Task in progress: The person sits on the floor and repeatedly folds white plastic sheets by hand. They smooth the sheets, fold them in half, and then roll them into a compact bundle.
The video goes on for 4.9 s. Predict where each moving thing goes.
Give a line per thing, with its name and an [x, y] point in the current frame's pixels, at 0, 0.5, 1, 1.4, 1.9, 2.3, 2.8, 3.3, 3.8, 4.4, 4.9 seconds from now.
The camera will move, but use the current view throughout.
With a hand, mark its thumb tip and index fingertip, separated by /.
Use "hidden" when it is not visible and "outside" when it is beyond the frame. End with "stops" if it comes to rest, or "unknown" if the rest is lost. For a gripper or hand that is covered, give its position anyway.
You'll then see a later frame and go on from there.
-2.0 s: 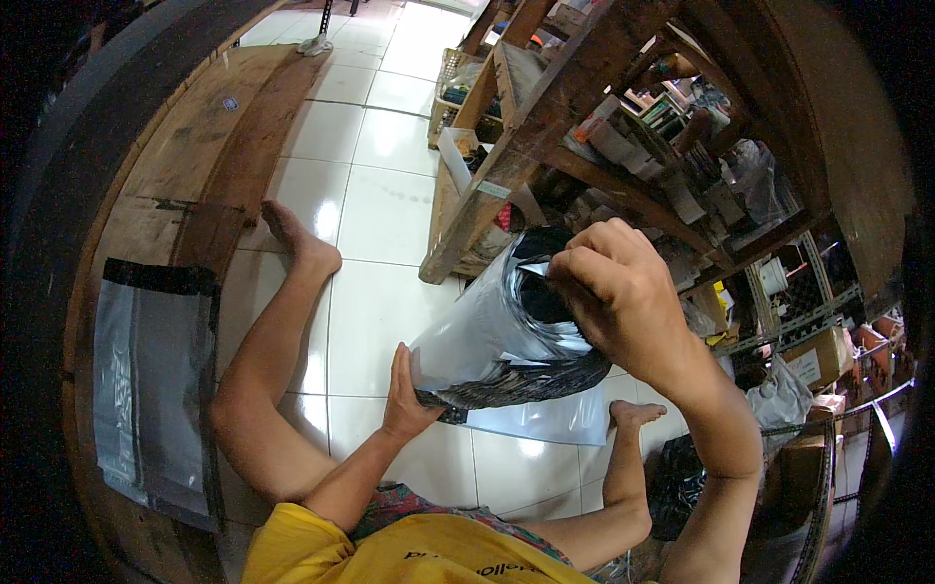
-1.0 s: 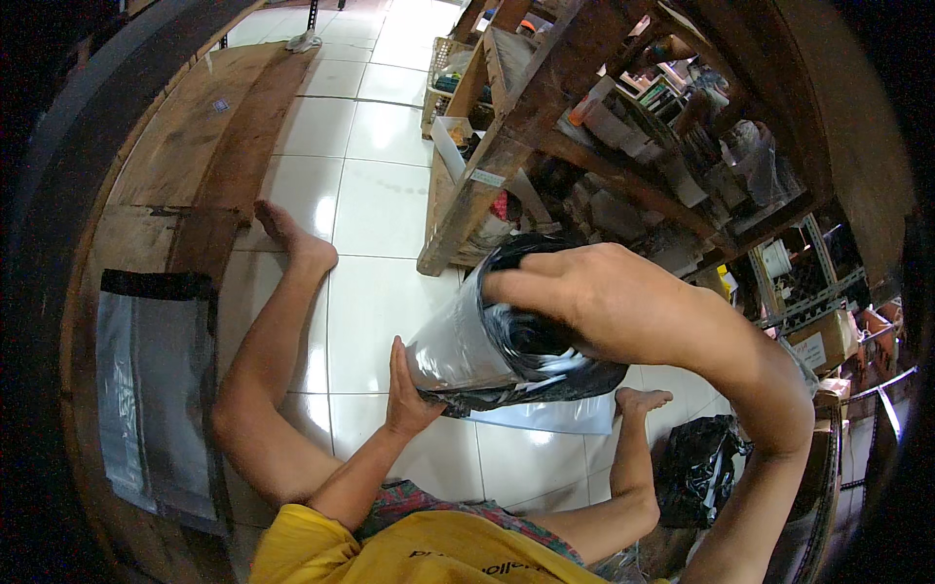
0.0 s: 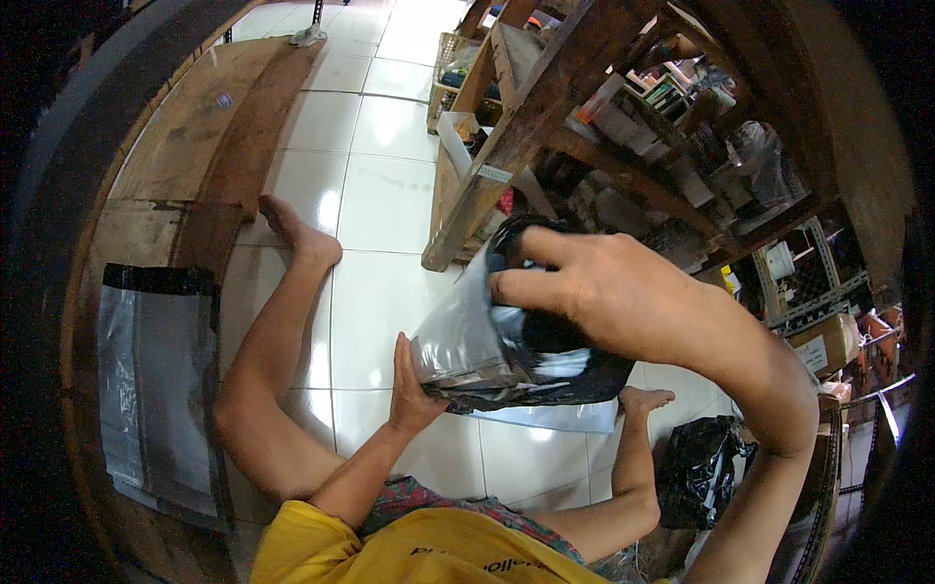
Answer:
stack of white plastic mailer bags with black edge: [497, 333] [507, 316] stops
right hand: [556, 304]/[516, 288] [581, 270]/[556, 227] [536, 283]/[516, 262] [584, 254]/[565, 216] [553, 263]/[545, 222] [558, 257]/[551, 234] [572, 272]/[567, 262] [573, 267]/[558, 223] [572, 268]/[562, 245] [582, 291]/[586, 287] [579, 300]/[573, 280]

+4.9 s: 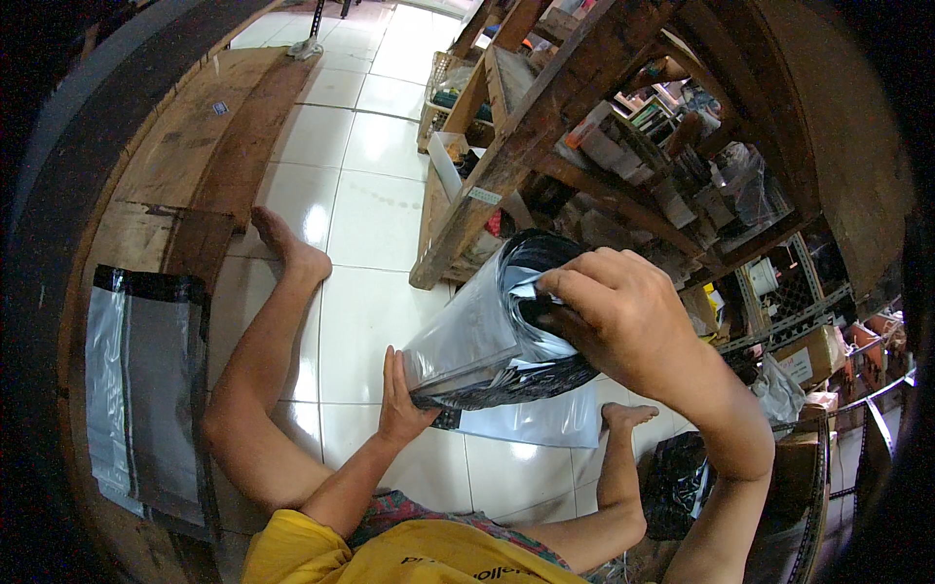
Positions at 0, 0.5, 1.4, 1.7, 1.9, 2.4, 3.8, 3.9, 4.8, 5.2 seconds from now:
right hand: [564, 317]/[558, 299] [552, 325]/[501, 295] [547, 298]/[520, 269] [526, 286]/[507, 257] [559, 277]/[547, 244] [551, 280]/[536, 246] [555, 289]/[539, 234] [569, 275]/[564, 225] [577, 284]/[578, 278] [581, 320]/[569, 290]

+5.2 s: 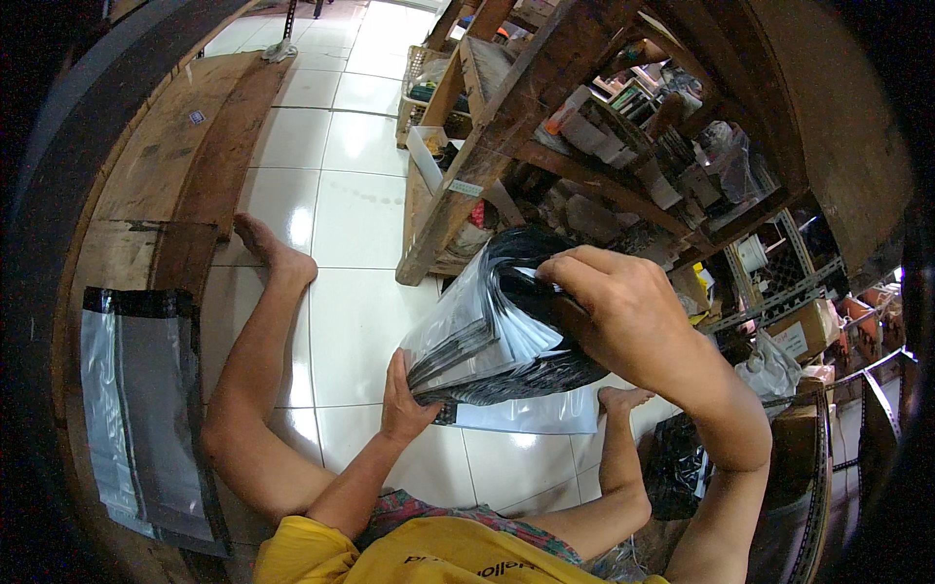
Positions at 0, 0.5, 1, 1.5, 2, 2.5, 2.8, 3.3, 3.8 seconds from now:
stack of white plastic mailer bags with black edge: [494, 327] [495, 328] [501, 328] [491, 324] [496, 321] [504, 325] [503, 328] [514, 327] [505, 337]
right hand: [570, 309]/[555, 279] [544, 303]/[496, 266] [571, 280]/[555, 245] [535, 281]/[499, 251] [548, 278]/[525, 232] [549, 276]/[536, 251] [539, 273]/[513, 236] [574, 212]/[591, 156] [513, 192]/[517, 161]

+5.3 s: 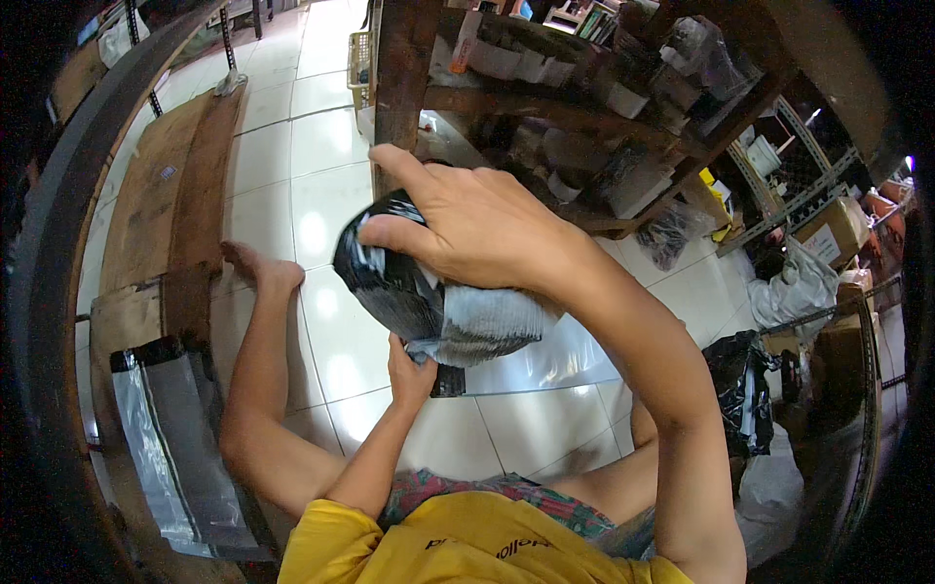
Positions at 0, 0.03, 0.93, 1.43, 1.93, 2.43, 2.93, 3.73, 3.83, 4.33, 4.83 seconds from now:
stack of white plastic mailer bags with black edge: [446, 292] [440, 296] [440, 249] [419, 242] [412, 304] [412, 372] [411, 364] [405, 379] [427, 372] [421, 373] [433, 371]
left hand: [436, 351]/[404, 326] [435, 350]/[405, 326] [428, 346]/[402, 308] [433, 283]/[370, 260] [351, 339]/[340, 319] [377, 398]/[364, 386] [364, 395]/[341, 399] [384, 427]/[367, 421] [405, 424]/[394, 420] [395, 436]/[398, 437] [323, 356]/[307, 351]
right hand: [378, 231]/[402, 157] [369, 232]/[391, 160] [445, 325]/[464, 300] [458, 315]/[466, 297] [488, 292]/[477, 272] [427, 319]/[427, 282] [469, 324]/[472, 296] [459, 300]/[443, 287] [481, 294]/[464, 282] [474, 299]/[471, 295] [541, 346]/[554, 353]

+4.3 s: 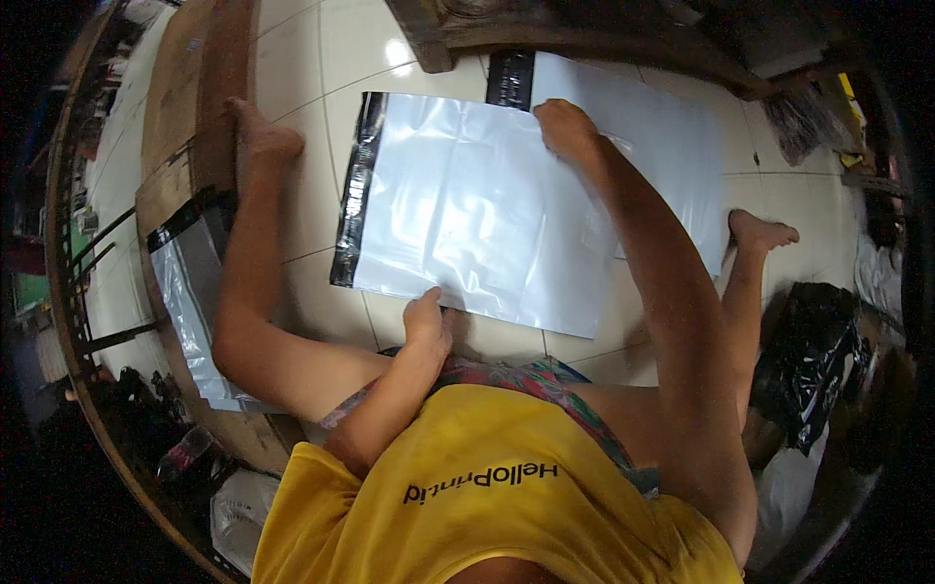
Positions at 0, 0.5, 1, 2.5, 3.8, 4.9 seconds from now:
left hand: [431, 286]/[436, 286] [346, 194]/[333, 189] [371, 172]/[345, 170] [385, 187]/[366, 187] [496, 280]/[489, 227] [575, 191]/[565, 139]
right hand: [547, 127]/[543, 123] [624, 203]/[640, 217] [599, 248]/[600, 251] [610, 249]/[613, 242] [537, 286]/[571, 246] [559, 193]/[589, 145]

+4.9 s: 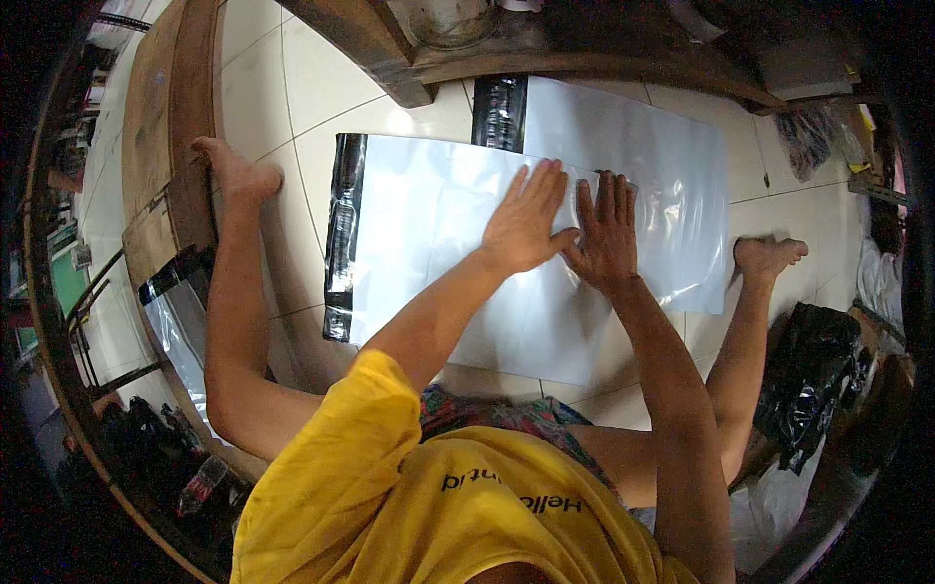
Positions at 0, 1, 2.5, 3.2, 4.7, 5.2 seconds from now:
stack of white plastic mailer bags with black edge: [470, 251] [463, 257] [466, 246] [471, 238] [476, 229] [465, 196]
left hand: [574, 233]/[562, 175] [450, 194]/[427, 149] [449, 341]/[453, 330] [376, 308]/[383, 293] [415, 271]/[422, 235] [445, 227]/[451, 188]
right hand: [555, 234]/[588, 180] [524, 333]/[551, 286] [504, 347]/[500, 335] [582, 340]/[578, 331] [603, 255]/[624, 232] [593, 230]/[600, 191]

